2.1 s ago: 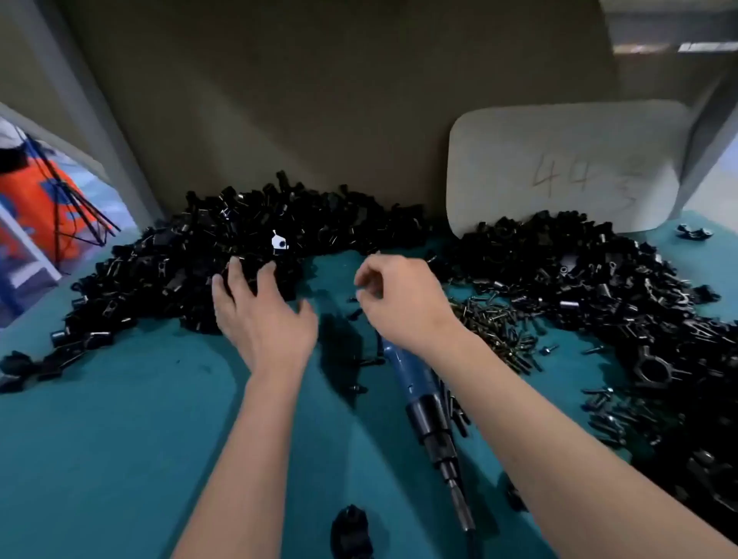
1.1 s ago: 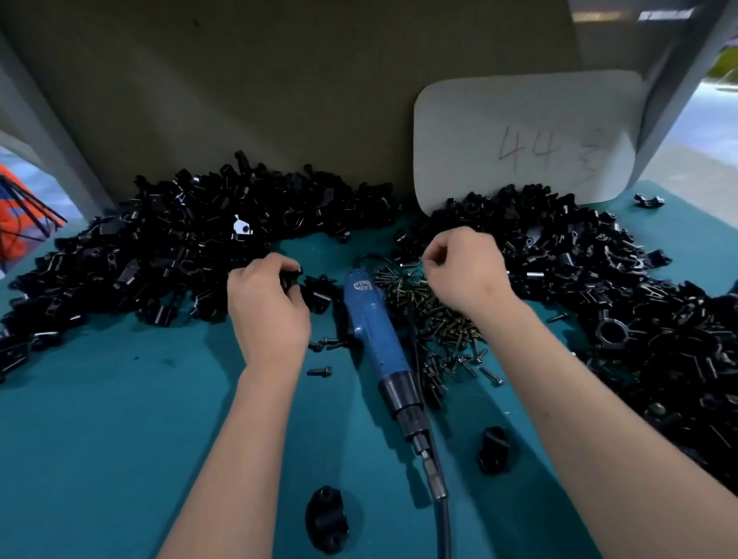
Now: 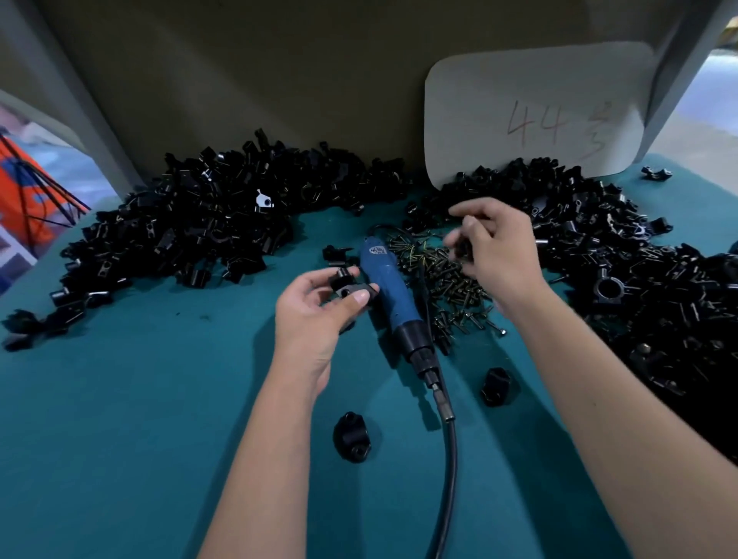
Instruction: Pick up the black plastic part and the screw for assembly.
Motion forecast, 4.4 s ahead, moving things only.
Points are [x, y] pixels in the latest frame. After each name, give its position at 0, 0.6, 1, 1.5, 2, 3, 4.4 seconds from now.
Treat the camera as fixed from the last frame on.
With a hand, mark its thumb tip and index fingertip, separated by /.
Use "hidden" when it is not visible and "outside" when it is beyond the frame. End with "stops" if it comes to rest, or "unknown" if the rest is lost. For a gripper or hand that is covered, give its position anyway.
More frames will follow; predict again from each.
black plastic clamp half: [349, 287] [372, 273] [379, 262] [394, 276] [414, 276] [384, 275] [423, 280]
black plastic clamp cap: [464, 248] [437, 269] [470, 273] [466, 253] [423, 261] [397, 271] [433, 280]
small metal screw: hidden hidden hidden hidden hidden [432, 300] [427, 259]
left hand: [364, 298]/[344, 272] [367, 288]/[368, 255] [394, 267]/[387, 244] [396, 265]/[403, 252] [424, 272]/[419, 257] [391, 265]/[386, 256] [428, 281]/[425, 263]
right hand: [472, 220]/[450, 216] [426, 287]/[423, 250] [467, 235]/[447, 260] [452, 252]/[445, 243] [436, 264]/[433, 250] [426, 300]/[439, 302] [428, 260]/[450, 272]

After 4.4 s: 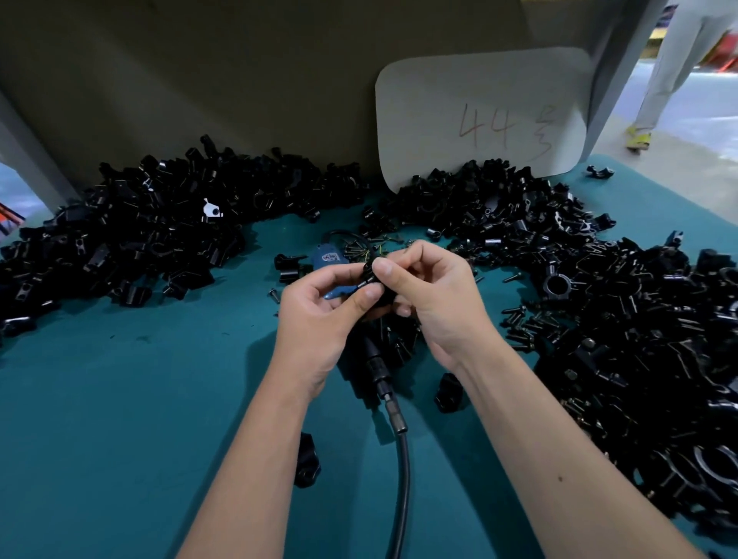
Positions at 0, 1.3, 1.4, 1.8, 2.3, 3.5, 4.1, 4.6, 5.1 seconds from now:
black plastic clamp half: [371, 286] [357, 280] [356, 280] [344, 280] [324, 275] [351, 287] [347, 282] stops
black plastic clamp cap: [382, 286] [365, 278] [363, 278] [357, 279] [334, 269] [361, 287] [358, 278] stops
small metal screw: [372, 265] [356, 264] [355, 264] [335, 259] [314, 260] [349, 271] [339, 266] stops
small metal screw: hidden hidden hidden hidden [409, 306] [387, 285] [374, 265] [362, 266] [359, 265]
left hand: [377, 288]/[374, 268] [369, 288]/[354, 269] [371, 288]/[354, 268] [352, 275]/[338, 267] [346, 281]/[325, 265] [377, 304]/[356, 281] [365, 292]/[354, 277] [360, 288]/[353, 271] [363, 292]/[350, 277]
right hand: [374, 266]/[396, 276] [365, 267]/[365, 257] [363, 266]/[368, 268] [402, 254]/[404, 271] [408, 298]/[423, 306] [389, 247]/[392, 282] [381, 256]/[377, 273] [373, 257]/[361, 266] [362, 265]/[360, 268]

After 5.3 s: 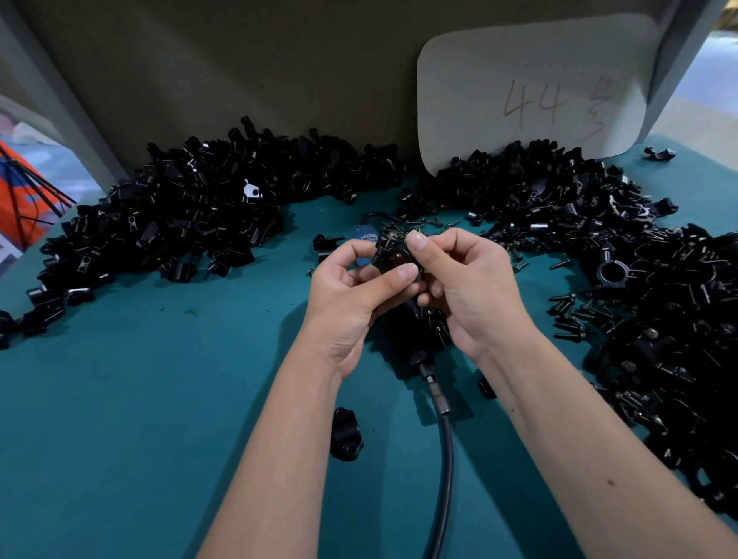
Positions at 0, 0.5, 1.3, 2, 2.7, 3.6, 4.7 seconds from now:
blue electric screwdriver: [407, 322] [407, 322] [407, 322] [407, 322] [407, 322] [407, 322] [395, 303]
black plastic clamp half: [392, 259] [396, 260] [373, 281] [373, 278] [381, 263] [396, 259] [356, 257]
black plastic clamp cap: [402, 256] [408, 263] [386, 270] [385, 272] [393, 258] [404, 256] [364, 246]
small metal screw: [384, 243] [388, 241] hidden hidden hidden hidden [355, 278]
small metal screw: [407, 244] [406, 240] [389, 253] [385, 247] [391, 232] [398, 240] [346, 229]
left hand: [413, 274]/[392, 254] [406, 246]/[394, 254] [374, 248]/[380, 254] [379, 244]/[393, 250] [378, 238]/[385, 242] [407, 269]/[400, 251] [356, 243]/[355, 244]
right hand: [408, 234]/[420, 255] [410, 228]/[430, 257] [399, 252]/[388, 253] [392, 251]/[388, 245] [402, 238]/[398, 236] [401, 241]/[416, 255] [400, 253]/[424, 269]

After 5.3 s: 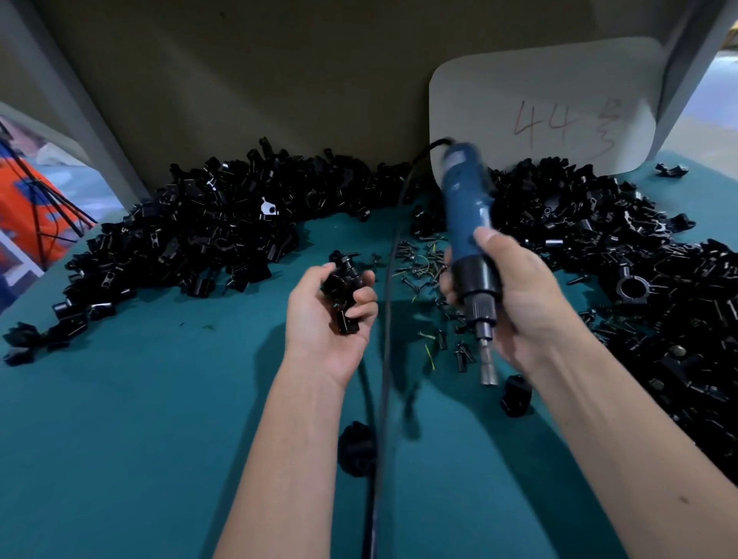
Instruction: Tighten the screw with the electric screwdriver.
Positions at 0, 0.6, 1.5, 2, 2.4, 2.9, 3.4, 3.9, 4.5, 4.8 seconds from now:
blue electric screwdriver: [470, 244] [512, 229] [533, 233] [535, 222] [532, 212] [528, 217] [532, 226] [533, 234] [539, 245] [543, 225]
black plastic clamp half: [341, 294] [353, 304] [380, 337] stops
black plastic clamp cap: [349, 286] [366, 299] [388, 335] [393, 338] stops
small metal screw: [346, 320] [370, 313] [397, 328] [402, 333] stops
small metal screw: [349, 263] [369, 282] hidden hidden hidden hidden hidden hidden hidden hidden
left hand: [341, 269]/[354, 273] [358, 279]/[363, 300] [387, 320]/[381, 329] [394, 322]/[382, 329] stops
right hand: [466, 234]/[457, 244] [538, 148]/[516, 188] [564, 159]/[540, 202] [554, 154]/[538, 195] [546, 147]/[528, 188] [546, 155]/[526, 192] [552, 167]/[529, 204] [554, 172]/[532, 210] [560, 181]/[542, 211] [577, 154]/[543, 197]

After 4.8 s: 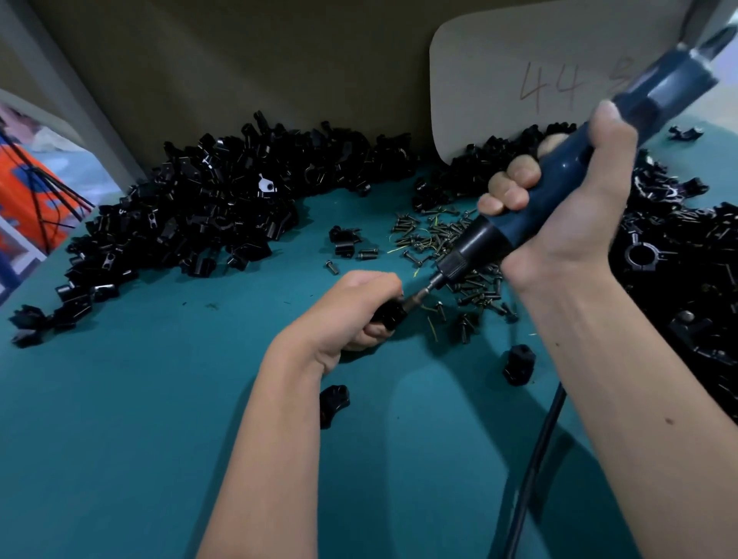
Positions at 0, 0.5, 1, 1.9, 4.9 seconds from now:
blue electric screwdriver: [549, 188] [547, 170] hidden hidden hidden
black plastic clamp half: [387, 312] [390, 319] hidden hidden [393, 285]
black plastic clamp cap: [395, 311] [397, 317] hidden hidden [398, 283]
right hand: [587, 110]/[549, 159] [580, 83]/[546, 140] unknown

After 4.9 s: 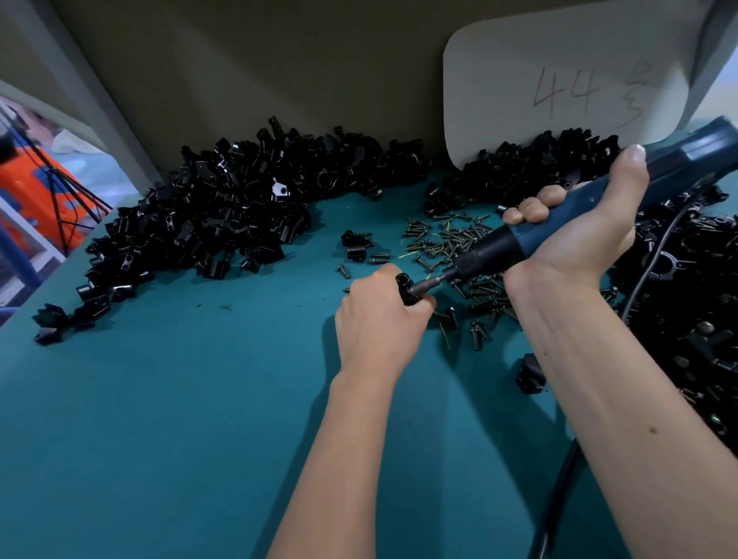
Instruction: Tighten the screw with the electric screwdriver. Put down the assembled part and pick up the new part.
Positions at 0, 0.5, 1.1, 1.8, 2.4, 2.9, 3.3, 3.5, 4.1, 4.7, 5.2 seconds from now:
blue electric screwdriver: hidden [565, 223] [418, 290] [455, 302] stops
black plastic clamp half: [405, 289] [371, 269] [358, 270] [640, 173] hidden hidden hidden hidden hidden hidden hidden
black plastic clamp cap: [409, 288] [380, 267] [369, 259] [658, 165] hidden hidden hidden hidden hidden hidden hidden
small metal screw: [412, 290] [378, 270] [378, 247] hidden hidden hidden hidden hidden hidden hidden hidden
black plastic clamp half: [356, 244] [356, 244] [356, 244] [356, 244] [356, 244] [356, 244] [356, 244] [357, 238] [360, 214] [401, 228] [477, 221]
black plastic clamp cap: hidden hidden hidden hidden hidden hidden hidden [495, 155] [511, 180] [546, 180] [560, 202]
left hand: [416, 295]/[404, 298] [402, 266]/[393, 277] [341, 237]/[361, 262] [688, 129]/[652, 202] [580, 252]/[588, 235] [545, 225]/[546, 209] [447, 197]/[459, 189] [354, 234]/[348, 209] [356, 202]/[352, 225] [417, 226]/[413, 222] [492, 221]/[487, 213]

